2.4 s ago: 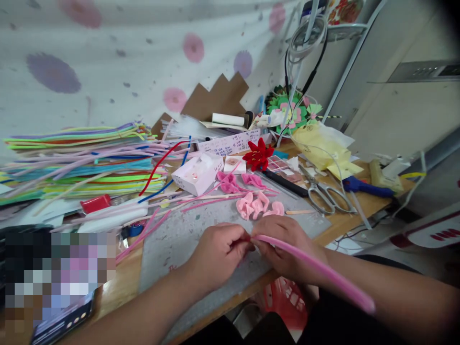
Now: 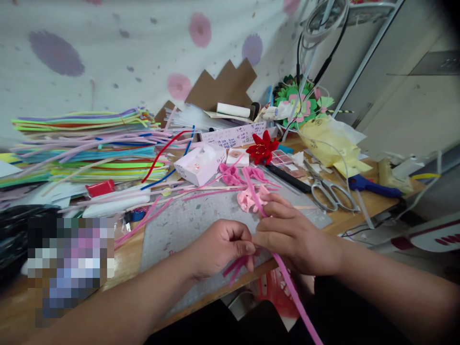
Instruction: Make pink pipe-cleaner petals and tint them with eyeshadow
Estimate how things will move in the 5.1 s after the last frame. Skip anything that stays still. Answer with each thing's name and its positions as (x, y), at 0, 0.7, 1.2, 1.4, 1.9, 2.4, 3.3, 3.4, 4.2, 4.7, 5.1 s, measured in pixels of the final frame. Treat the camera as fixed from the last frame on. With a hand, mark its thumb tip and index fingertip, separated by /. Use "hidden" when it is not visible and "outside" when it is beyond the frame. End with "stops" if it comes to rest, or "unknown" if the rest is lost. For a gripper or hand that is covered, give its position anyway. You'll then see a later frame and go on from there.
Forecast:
pink pipe-cleaner petal: (256, 249) (231, 204) (216, 216) (234, 216) (228, 225) (233, 226) (206, 168) (194, 176) (175, 195) (187, 203) (194, 208)
left hand: (263, 247)/(248, 256) (231, 203)/(237, 205) (224, 197)/(223, 205) (242, 213)/(238, 223) (251, 221)/(244, 230) (254, 236)/(247, 221) (203, 185)/(207, 180) (191, 181)/(200, 183) (179, 189)/(185, 193) (194, 198)/(195, 204) (202, 203)/(204, 210)
right hand: (262, 243)/(257, 250) (249, 213)/(249, 221) (233, 236)/(234, 248) (244, 204)/(243, 215) (235, 218)/(235, 226) (245, 227)/(237, 228) (206, 167)/(213, 169) (196, 177)/(202, 176) (181, 204)/(186, 215) (192, 195)/(198, 196) (198, 199)/(203, 197)

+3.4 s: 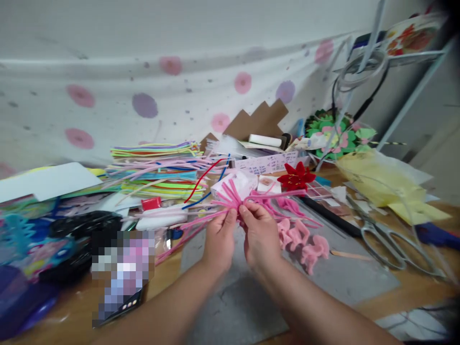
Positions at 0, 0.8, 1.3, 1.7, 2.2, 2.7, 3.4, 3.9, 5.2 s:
pink pipe-cleaner petal: (237, 204) (217, 219) (229, 229) (233, 235) (233, 239) (236, 245) (238, 242) (238, 228) (237, 231)
left hand: (235, 209)/(242, 211) (223, 214)/(226, 219) (237, 226)/(235, 232) (241, 231)/(242, 239) (239, 237)/(241, 246) (246, 240)/(243, 246) (247, 238)/(245, 245) (238, 225)/(239, 232) (240, 238)/(234, 240)
right hand: (241, 206)/(244, 205) (222, 229)/(225, 241) (234, 222)/(239, 224) (238, 226)/(242, 224) (238, 230)/(242, 227) (238, 233)/(239, 234) (234, 230)/(239, 231) (241, 215)/(244, 218) (237, 221)/(240, 223)

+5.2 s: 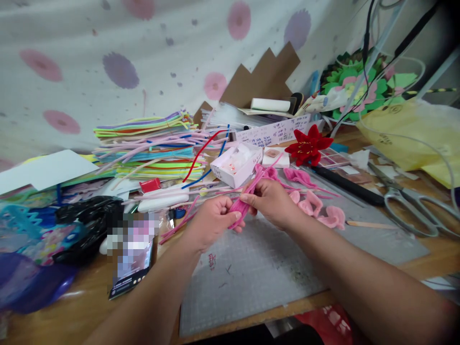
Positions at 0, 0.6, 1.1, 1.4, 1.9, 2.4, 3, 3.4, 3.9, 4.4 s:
pink pipe-cleaner petal: (240, 207) (238, 209) (237, 210) (238, 211) (237, 205) (237, 208) (238, 222) stops
left hand: (244, 214)/(238, 217) (247, 212)/(246, 216) (247, 211)/(247, 218) (247, 210)/(251, 215) (245, 208)/(244, 216) (245, 207)/(243, 219) (249, 218)/(246, 225) (246, 212)/(244, 215) (246, 215)/(243, 220) (246, 216)/(245, 220)
right hand: (239, 197)/(243, 199) (236, 202)/(242, 206) (236, 203)/(239, 207) (238, 202)/(242, 203) (239, 202)/(241, 200) (238, 203)/(241, 200) (237, 211)/(243, 211) (237, 202)/(246, 202) (240, 204)/(244, 202) (240, 213)/(239, 206)

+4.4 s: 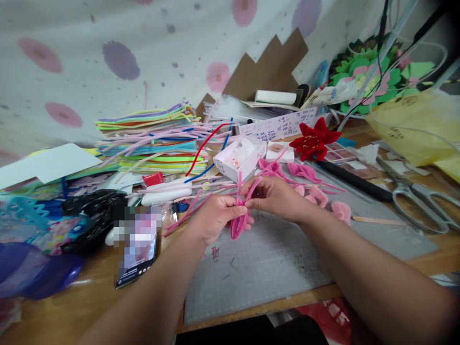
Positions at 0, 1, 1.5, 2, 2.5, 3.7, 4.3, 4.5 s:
left hand: (250, 210)/(248, 214) (246, 208)/(242, 215) (241, 207)/(240, 211) (241, 206)/(238, 211) (239, 201)/(237, 209) (235, 208)/(238, 208) (241, 204)/(240, 212) (240, 204)/(238, 212)
right hand: (244, 206)/(242, 200) (246, 204)/(246, 206) (246, 205)/(244, 207) (247, 200)/(245, 201) (250, 199)/(246, 201) (252, 199)/(248, 202) (248, 202)/(245, 205) (248, 202)/(246, 205)

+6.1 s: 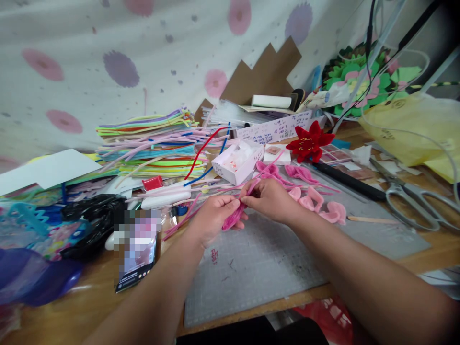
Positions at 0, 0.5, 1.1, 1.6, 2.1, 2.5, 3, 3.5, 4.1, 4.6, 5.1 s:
pink pipe-cleaner petal: (233, 216) (233, 206) (244, 220) (241, 202) (245, 213) (264, 229) (250, 214) (269, 241) (250, 214) (248, 225) (252, 230)
left hand: (244, 202)/(244, 210) (238, 202)/(239, 211) (249, 220)/(248, 232) (242, 203)/(249, 212) (253, 217)/(252, 229) (267, 232)/(272, 247) (251, 209)/(253, 223) (273, 243)/(269, 262) (251, 209)/(254, 225) (259, 211)/(258, 221) (263, 214)/(262, 225)
right hand: (244, 201)/(242, 202) (243, 198)/(237, 195) (243, 213)/(249, 218) (250, 202)/(251, 208) (249, 212)/(256, 218) (271, 225)/(273, 233) (260, 217)/(260, 225) (270, 230)/(272, 235) (258, 212)/(258, 221) (268, 215)/(255, 212) (261, 218)/(261, 219)

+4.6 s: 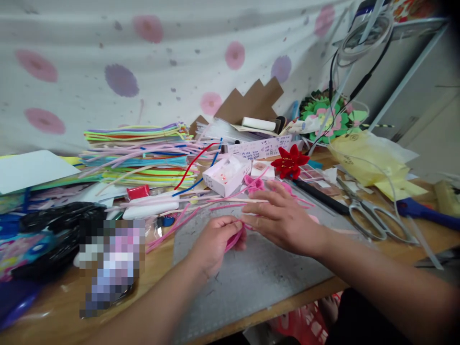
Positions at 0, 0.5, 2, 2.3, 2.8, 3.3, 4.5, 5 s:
pink pipe-cleaner petal: (236, 235) (240, 240) (253, 239) (252, 236) (253, 238) (239, 221) (243, 230) (243, 232)
left hand: (247, 221)/(246, 232) (251, 225)/(249, 236) (254, 239)/(250, 258) (249, 237)/(248, 249) (251, 240)/(249, 256) (240, 215)/(239, 218) (242, 222)/(240, 225) (241, 224)/(238, 228)
right hand: (254, 225)/(243, 222) (249, 228)/(248, 230) (259, 237)/(265, 249) (256, 238)/(255, 241) (256, 238)/(259, 247) (256, 225)/(260, 237) (249, 227)/(252, 234) (251, 229)/(252, 235)

